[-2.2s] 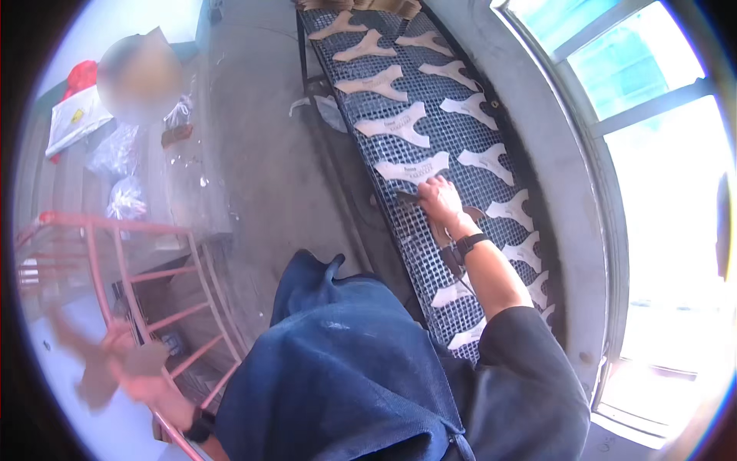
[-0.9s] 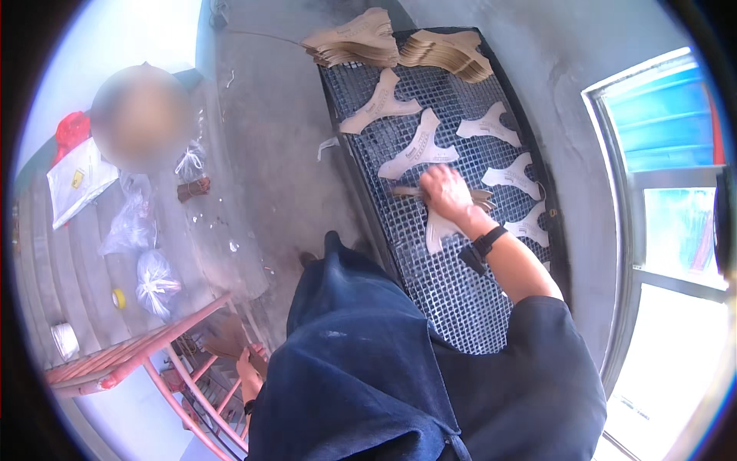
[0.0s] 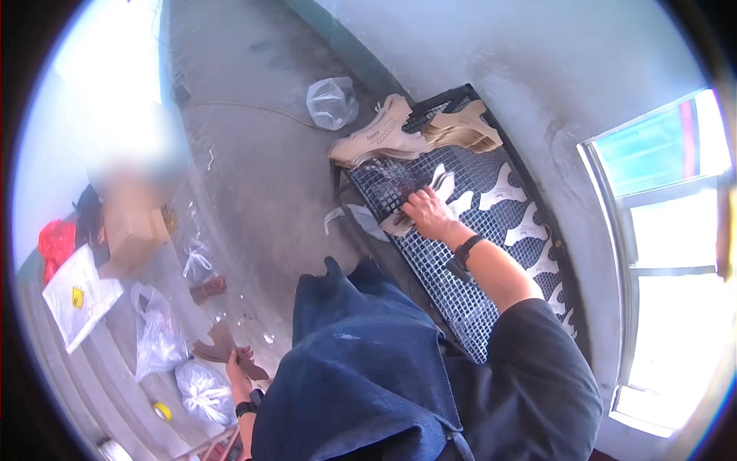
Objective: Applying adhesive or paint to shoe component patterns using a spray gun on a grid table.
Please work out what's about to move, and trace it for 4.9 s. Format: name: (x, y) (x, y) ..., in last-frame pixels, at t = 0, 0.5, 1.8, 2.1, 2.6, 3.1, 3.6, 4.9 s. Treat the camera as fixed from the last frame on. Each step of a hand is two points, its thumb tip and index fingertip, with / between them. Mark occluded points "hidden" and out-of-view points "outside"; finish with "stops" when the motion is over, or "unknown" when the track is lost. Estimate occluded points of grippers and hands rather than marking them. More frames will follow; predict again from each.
small bunch of tan Y-shaped shoe pieces: (225, 349) (243, 345) (236, 317) (233, 326) (229, 210) (375, 108) (372, 150) (374, 174)
bunch of tan Y-shaped shoe pieces: (424, 207) (426, 121) (378, 128) stops
thick bunch of tan Y-shaped shoe pieces: (463, 120) (463, 120) (463, 120) (459, 120) (478, 94) (423, 131) (424, 187) (418, 208)
tan Y-shaped shoe piece: (428, 207) (426, 120) hidden hidden hidden hidden hidden hidden
tan Y-shaped shoe piece: (431, 198) (426, 118) hidden hidden hidden hidden hidden hidden
left hand: (232, 350)/(242, 348) (255, 346)/(265, 344) (251, 326)/(261, 329) (253, 334)/(255, 339) (229, 215)/(239, 204) (386, 129)/(421, 148) (400, 205)/(414, 189) (393, 227)/(407, 212)
right hand: (417, 222)/(409, 212) (431, 142)/(434, 116) (398, 152)/(409, 122) (454, 138)/(458, 106) (483, 101)/(491, 84) (400, 187)/(385, 156) (407, 209)/(413, 194) (418, 227)/(414, 219)

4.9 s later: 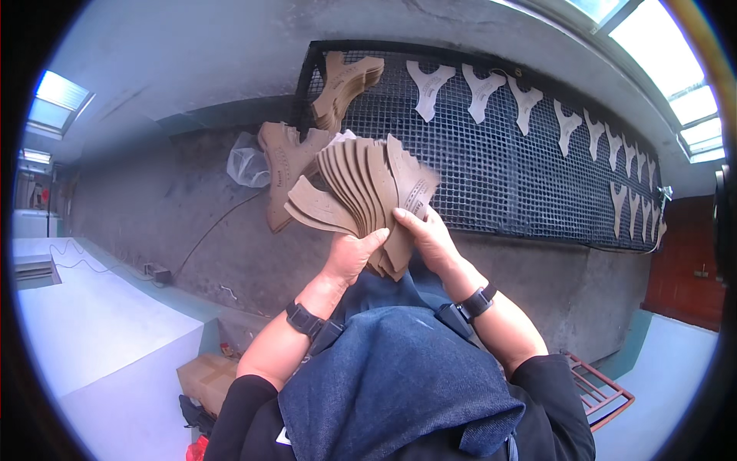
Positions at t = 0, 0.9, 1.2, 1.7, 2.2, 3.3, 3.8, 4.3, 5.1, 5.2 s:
small bunch of tan Y-shaped shoe pieces: (326, 210) (314, 200) (320, 192) (234, 276) (261, 317) (318, 312) (359, 323) (457, 317) (647, 262) (655, 257)
thick bunch of tan Y-shaped shoe pieces: (386, 190) (375, 190) (387, 181) (405, 163) (474, 173) (558, 190) (589, 198) (603, 234) (662, 262) (668, 258)
tan Y-shaped shoe piece: hidden hidden hidden (374, 184) (384, 167) stops
tan Y-shaped shoe piece: hidden hidden hidden hidden hidden hidden (569, 196) (586, 196) stops
left hand: (383, 230)/(381, 204) (355, 214)/(357, 195) (361, 206)/(363, 191) (251, 283)/(267, 277) (272, 324)/(281, 323) (328, 322)/(339, 326) (371, 328)/(376, 328) (476, 323)/(478, 322) (637, 289)/(637, 278) (644, 278)/(643, 267)
right hand: (400, 210)/(393, 202) (387, 212)/(378, 198) (402, 205)/(396, 187) (404, 173)/(404, 169) (470, 180)/(475, 184) (547, 202)/(548, 215) (579, 205)/(580, 214) (588, 241)/(577, 228) (658, 260)/(658, 234) (662, 256)/(672, 235)

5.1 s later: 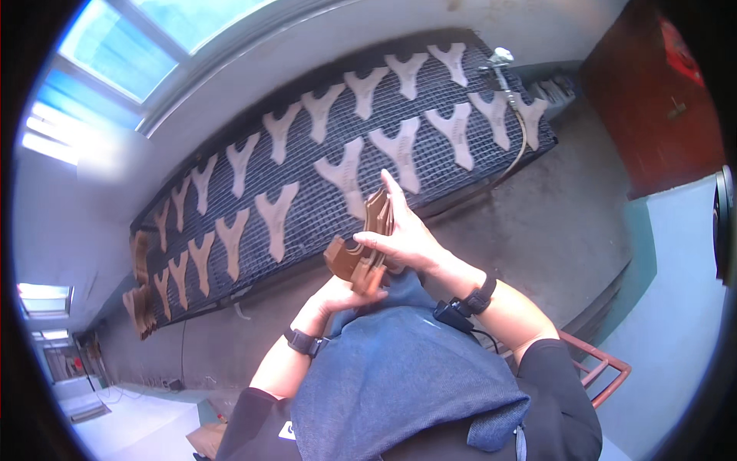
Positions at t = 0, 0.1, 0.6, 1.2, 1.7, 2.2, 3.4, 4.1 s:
metal spray gun with cup: (499, 63) (499, 63) (499, 63) (496, 69) (474, 69) (435, 65) (268, 214) (271, 183)
small bunch of tan Y-shaped shoe pieces: (362, 248) (385, 224) (453, 155) (467, 282) (438, 241) (355, 326) (196, 301) (195, 289)
thick bunch of tan Y-shaped shoe pieces: (371, 236) (393, 217) (453, 152) (467, 282) (438, 241) (355, 326) (196, 301) (195, 289)
left hand: (384, 292)/(385, 271) (402, 264)/(404, 243) (458, 179)/(461, 164) (492, 272)/(486, 269) (468, 254)/(438, 240) (375, 343)/(362, 329) (198, 323)/(214, 306) (196, 307)/(214, 293)
right hand: (359, 239)/(388, 175) (390, 217)/(408, 154) (533, 105)/(535, 103) (478, 71)/(477, 77) (449, 67)/(456, 76) (410, 58)/(412, 76) (275, 232)/(287, 229) (275, 203)/(288, 206)

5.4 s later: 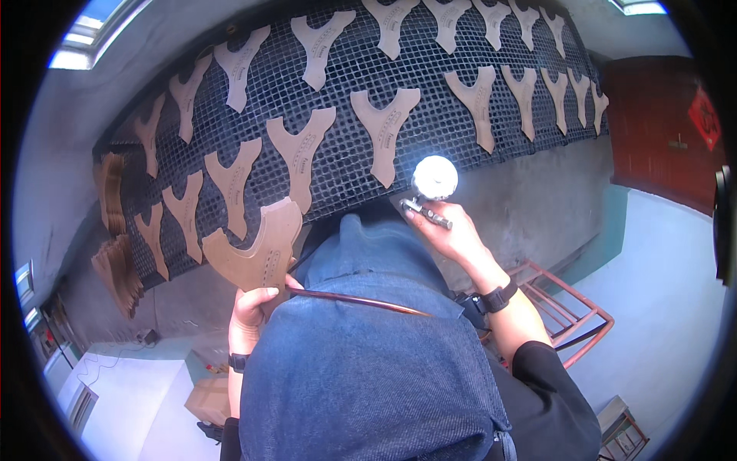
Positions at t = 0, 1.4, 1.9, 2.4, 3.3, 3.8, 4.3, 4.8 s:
metal spray gun with cup: (432, 188) (364, 134) (342, 105) (302, 96) (346, 160) (375, 79) (256, 155) (261, 124)
small bunch of tan Y-shaped shoe pieces: (258, 256) (207, 311) (198, 300) (200, 304) (195, 292) (194, 290) (163, 317) (160, 311)
thick bunch of tan Y-shaped shoe pieces: (258, 256) (207, 311) (198, 300) (200, 304) (195, 292) (194, 290) (163, 317) (160, 311)
left hand: (272, 292)/(288, 258) (225, 337)/(233, 303) (217, 328)/(226, 295) (217, 331)/(224, 299) (210, 321)/(222, 288) (209, 320)/(219, 287) (175, 341)/(184, 312) (172, 336)/(181, 309)
right hand: (412, 216)/(420, 218) (332, 163)/(340, 157) (317, 136)/(329, 132) (285, 132)/(301, 131) (324, 195)/(339, 192) (342, 107)/(355, 103) (233, 184)/(247, 174) (239, 158)/(257, 153)

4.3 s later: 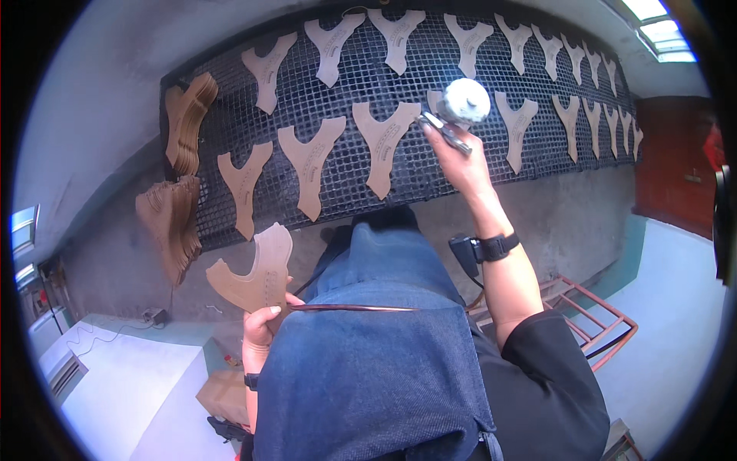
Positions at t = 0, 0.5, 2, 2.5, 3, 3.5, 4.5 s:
metal spray gun with cup: (459, 111) (449, 88) (456, 110) (443, 102) (338, 115) (350, 85) (354, 194)
small bunch of tan Y-shaped shoe pieces: (257, 279) (251, 271) (256, 263) (237, 278) (203, 294) (201, 284) (201, 286)
thick bunch of tan Y-shaped shoe pieces: (257, 279) (251, 271) (256, 263) (237, 278) (203, 294) (201, 284) (201, 286)
left hand: (275, 311)/(286, 276) (270, 305)/(280, 272) (272, 298)/(282, 265) (250, 308)/(261, 276) (214, 322)/(225, 291) (213, 312)/(225, 282) (210, 318)/(226, 292)
right hand: (429, 130)/(432, 127) (421, 110)/(428, 114) (432, 133)/(438, 137) (410, 122)/(416, 120) (311, 148)/(327, 148) (319, 116)/(334, 116) (329, 227)/(348, 227)

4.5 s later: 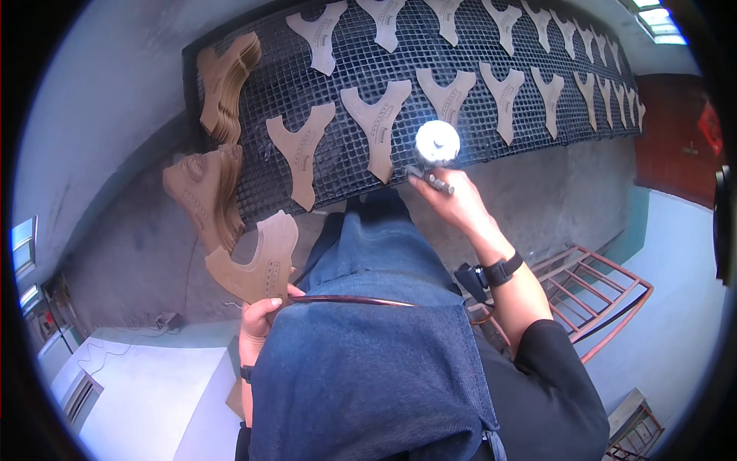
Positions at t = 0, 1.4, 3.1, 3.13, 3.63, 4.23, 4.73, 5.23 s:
metal spray gun with cup: (435, 151) (326, 105) (346, 126) (348, 119) (377, 62) (513, 211) (577, 245) (612, 239)
small bunch of tan Y-shaped shoe pieces: (258, 267) (211, 303) (212, 305) (214, 304) (230, 295) (307, 209) (554, 198) (615, 178)
thick bunch of tan Y-shaped shoe pieces: (258, 267) (211, 303) (212, 305) (214, 304) (230, 295) (307, 209) (554, 198) (615, 178)
left hand: (275, 304)/(288, 271) (230, 333)/(243, 310) (230, 337)/(243, 318) (231, 336)/(244, 317) (253, 327)/(264, 305) (315, 251)/(333, 228) (554, 228)/(546, 209) (612, 191)/(609, 191)
right hand: (413, 184)/(427, 186) (306, 140)/(325, 139) (327, 163)/(346, 163) (329, 155)/(347, 154) (351, 94)/(362, 91) (488, 221)/(486, 223) (567, 250)/(560, 249) (606, 237)/(600, 240)

